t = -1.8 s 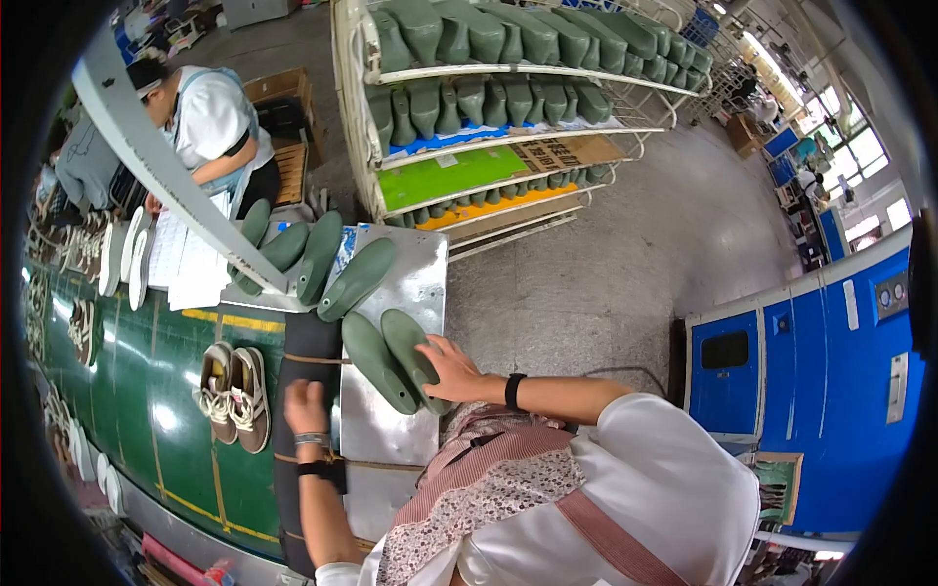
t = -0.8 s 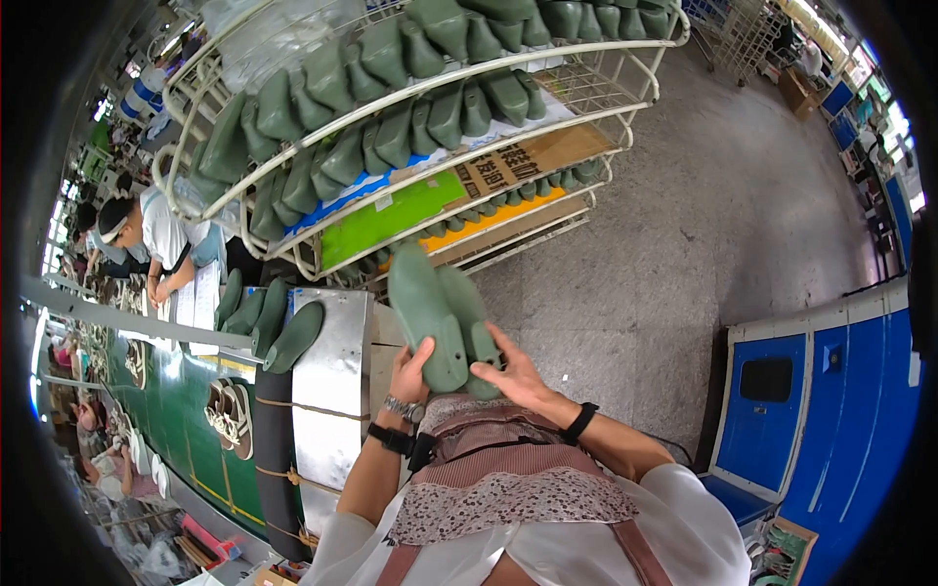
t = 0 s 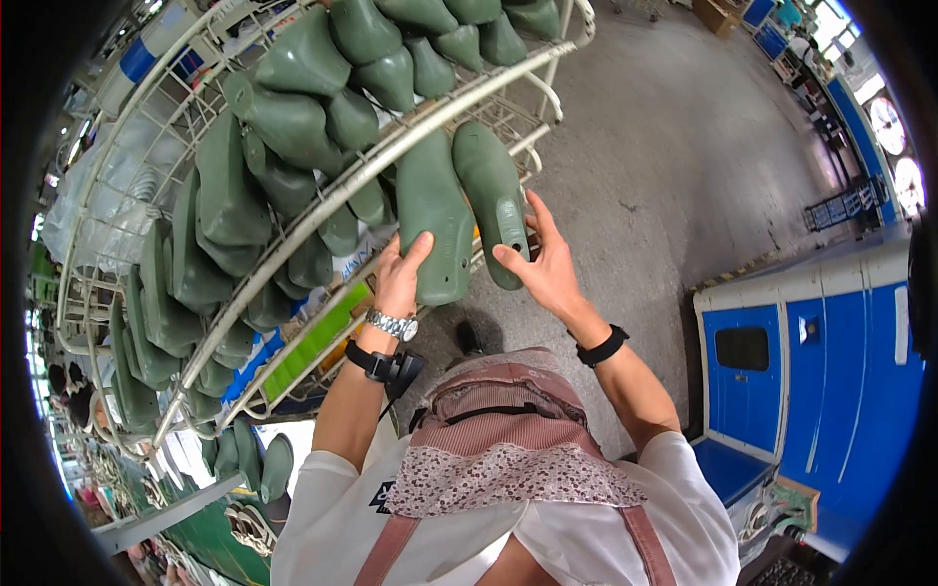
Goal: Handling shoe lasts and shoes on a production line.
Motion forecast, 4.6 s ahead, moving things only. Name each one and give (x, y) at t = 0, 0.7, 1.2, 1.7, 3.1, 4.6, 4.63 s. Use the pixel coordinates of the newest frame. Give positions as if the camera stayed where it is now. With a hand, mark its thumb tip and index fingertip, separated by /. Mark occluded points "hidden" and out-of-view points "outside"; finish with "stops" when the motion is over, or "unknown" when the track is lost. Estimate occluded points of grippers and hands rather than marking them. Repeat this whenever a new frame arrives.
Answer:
brown sneaker with white sole: hidden hidden hidden hidden (692, 573) outside outside
green shoe last: hidden hidden hidden hidden (721, 566) outside outside
left hand: (426, 234)/(433, 225) (436, 183)/(415, 151) (465, 294)/(432, 281) (592, 441)/(583, 450) (696, 567)/(715, 563) outside outside
right hand: (500, 252)/(531, 197) (431, 166)/(436, 134) (437, 165)/(435, 132) (468, 263)/(449, 233) (498, 553)/(492, 555) outside outside

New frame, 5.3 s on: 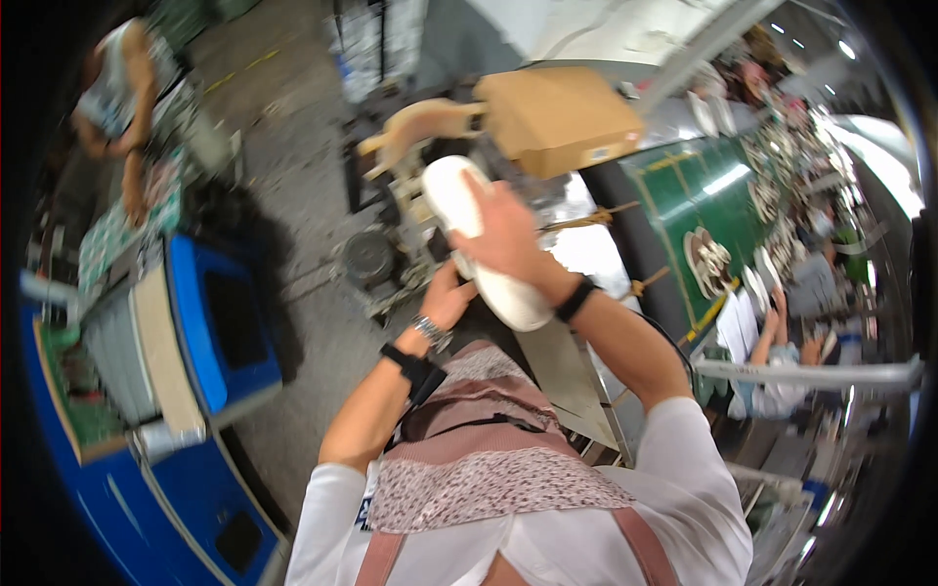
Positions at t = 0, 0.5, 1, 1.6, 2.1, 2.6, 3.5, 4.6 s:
brown sneaker with white sole: (485, 243) (504, 253) (500, 257) (500, 358) (478, 364) (616, 284) hidden hidden
green shoe last: hidden hidden hidden (453, 243) (531, 267) (636, 357) hidden hidden
left hand: (478, 282)/(477, 261) (454, 281)/(459, 260) (441, 274)/(445, 252) (400, 343)/(403, 341) (427, 370)/(430, 360) (603, 297)/(604, 292) (441, 473)/(438, 471) (355, 466)/(352, 464)
right hand: (462, 231)/(477, 168) (458, 240)/(490, 209) (463, 244)/(502, 203) (541, 255)/(488, 264) (565, 261)/(519, 267) (629, 354)/(646, 346) (476, 339)/(463, 326) (364, 333)/(359, 329)

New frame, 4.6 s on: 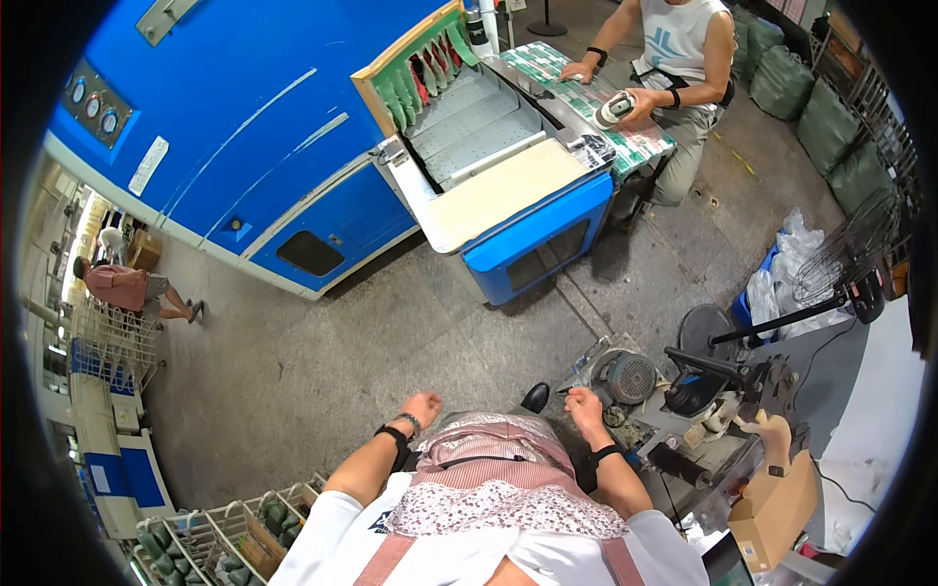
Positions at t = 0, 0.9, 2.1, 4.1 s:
brown sneaker with white sole: (616, 108) (549, 166) (589, 548) (657, 486)
left hand: (437, 408)/(435, 402) (522, 160)/(515, 146) (582, 525)/(590, 516) (665, 463)/(661, 479)
right hand: (569, 400)/(571, 394) (566, 444)/(571, 443) (614, 563)/(620, 529) (648, 520)/(701, 544)

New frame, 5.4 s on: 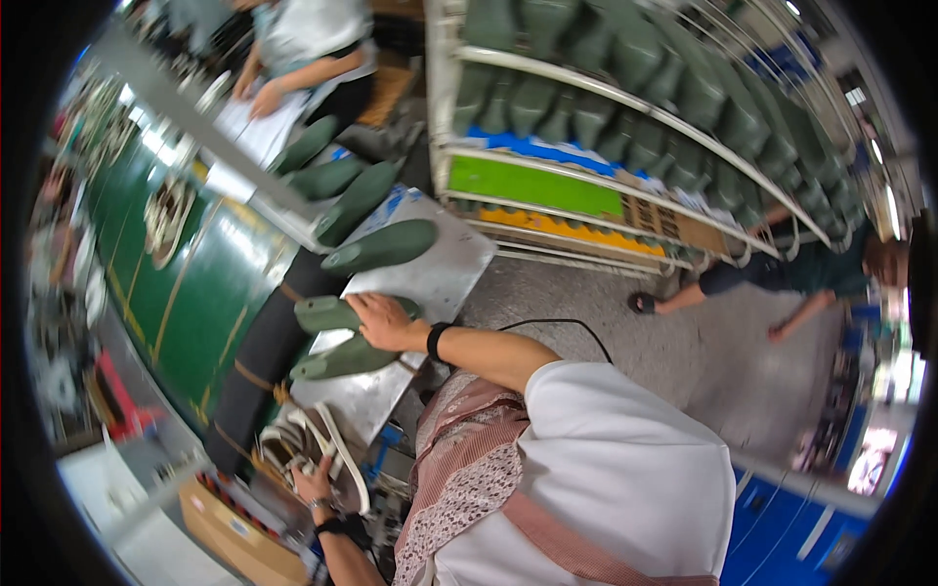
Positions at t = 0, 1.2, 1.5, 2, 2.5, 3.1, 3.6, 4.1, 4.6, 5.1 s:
green shoe last: (381, 246) (381, 246) (390, 246) (395, 265) (564, 380) (625, 411) (622, 383) hidden hidden hidden
green shoe last: (356, 202) (356, 202) (357, 200) (370, 238) (541, 334) (614, 360) (627, 345) hidden hidden hidden
green shoe last: (303, 146) (303, 146) (303, 146) (303, 146) (303, 146) (303, 146) (303, 146) (303, 146) (307, 149) (272, 173)
brown sneaker with white sole: (281, 454) (192, 250) stops
brown sneaker with white sole: (325, 456) (215, 272) stops
left hand: (325, 459)/(297, 461) (219, 266)/(196, 244) (346, 243)/(333, 216) (349, 270)/(358, 271) (516, 360)/(507, 353) (602, 375)/(579, 376) (591, 362)/(585, 357) (268, 194)/(261, 190) (288, 182)/(281, 173) (252, 213)/(249, 204)
right hand: (364, 326)/(350, 296) (373, 292)/(400, 292) (350, 248)/(376, 266) (406, 283)/(394, 272) (571, 405)/(555, 379) (645, 426)/(627, 393) (646, 402)/(626, 378) (486, 351)/(497, 331) (338, 200)/(334, 164) (349, 215)/(356, 185)

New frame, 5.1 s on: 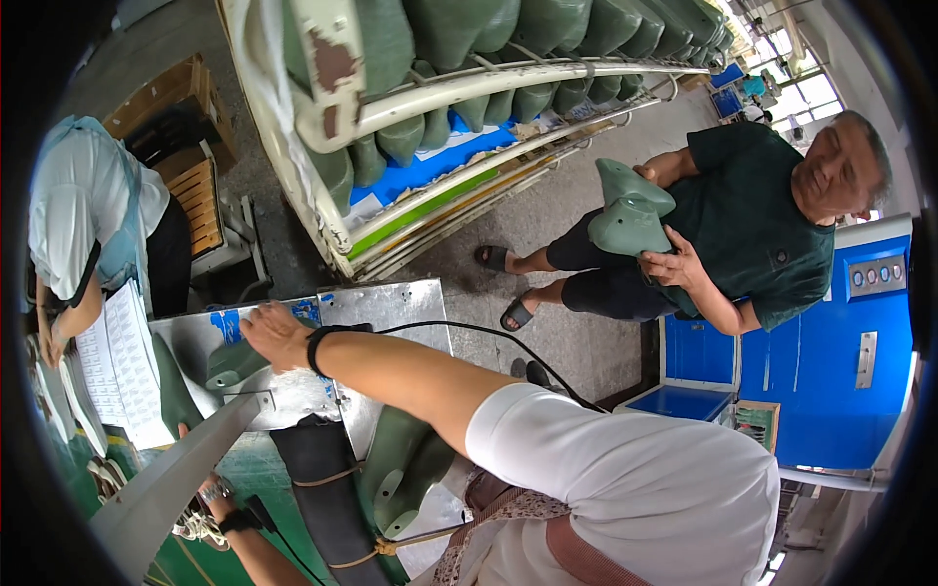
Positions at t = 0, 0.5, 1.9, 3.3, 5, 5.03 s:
green shoe last: (242, 359) (525, 341) (688, 309) hidden hidden hidden
green shoe last: (174, 388) (376, 539) (682, 274) hidden hidden hidden
green shoe last: (416, 481) (416, 481) (416, 481) (419, 455) (491, 382) (505, 373)
green shoe last: (390, 451) (390, 451) (390, 451) (369, 414) (430, 390) (442, 378)
left hand: (195, 437)/(183, 430) (357, 563)/(360, 547) (663, 292)/(645, 288) (356, 434)/(345, 426) (443, 412)/(431, 404) (458, 400)/(439, 392)
right hand: (277, 364)/(256, 330) (523, 379)/(513, 339) (691, 323)/(652, 322) (428, 487)/(394, 454) (502, 413)/(495, 366) (517, 404)/(508, 357)

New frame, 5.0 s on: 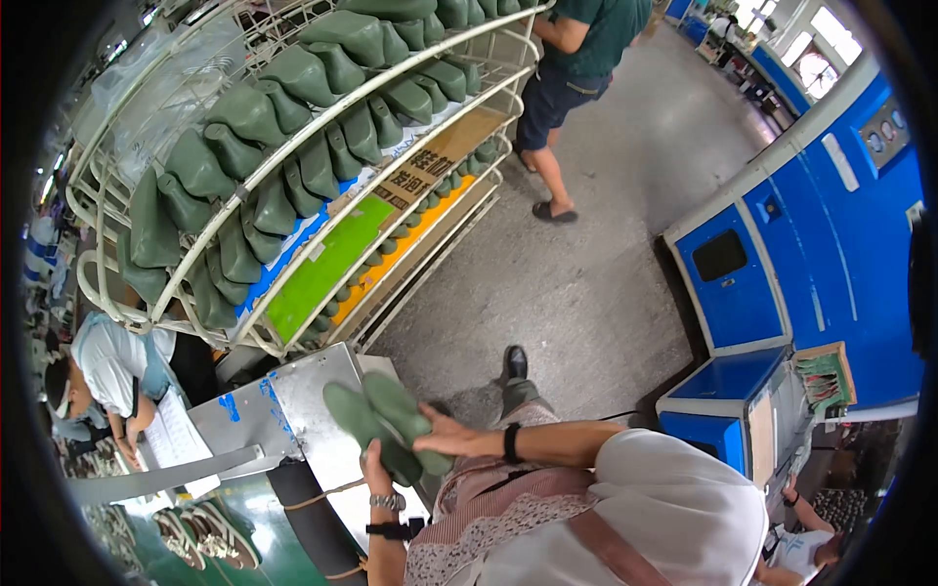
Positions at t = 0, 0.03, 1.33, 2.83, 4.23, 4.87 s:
green shoe last: (406, 419) (411, 410) (536, 40) hidden hidden hidden
green shoe last: (369, 431) (371, 420) (496, 71) hidden hidden hidden
left hand: (370, 448)/(374, 442) (374, 437)/(374, 431) (504, 65)/(483, 49) (606, 320)/(605, 330) (598, 375)/(595, 374) (603, 421)/(601, 418)
right hand: (416, 446)/(424, 403) (422, 437)/(428, 393) (524, 67)/(524, 68) (523, 209)/(511, 213) (455, 459)/(457, 458) (491, 412)/(485, 407)

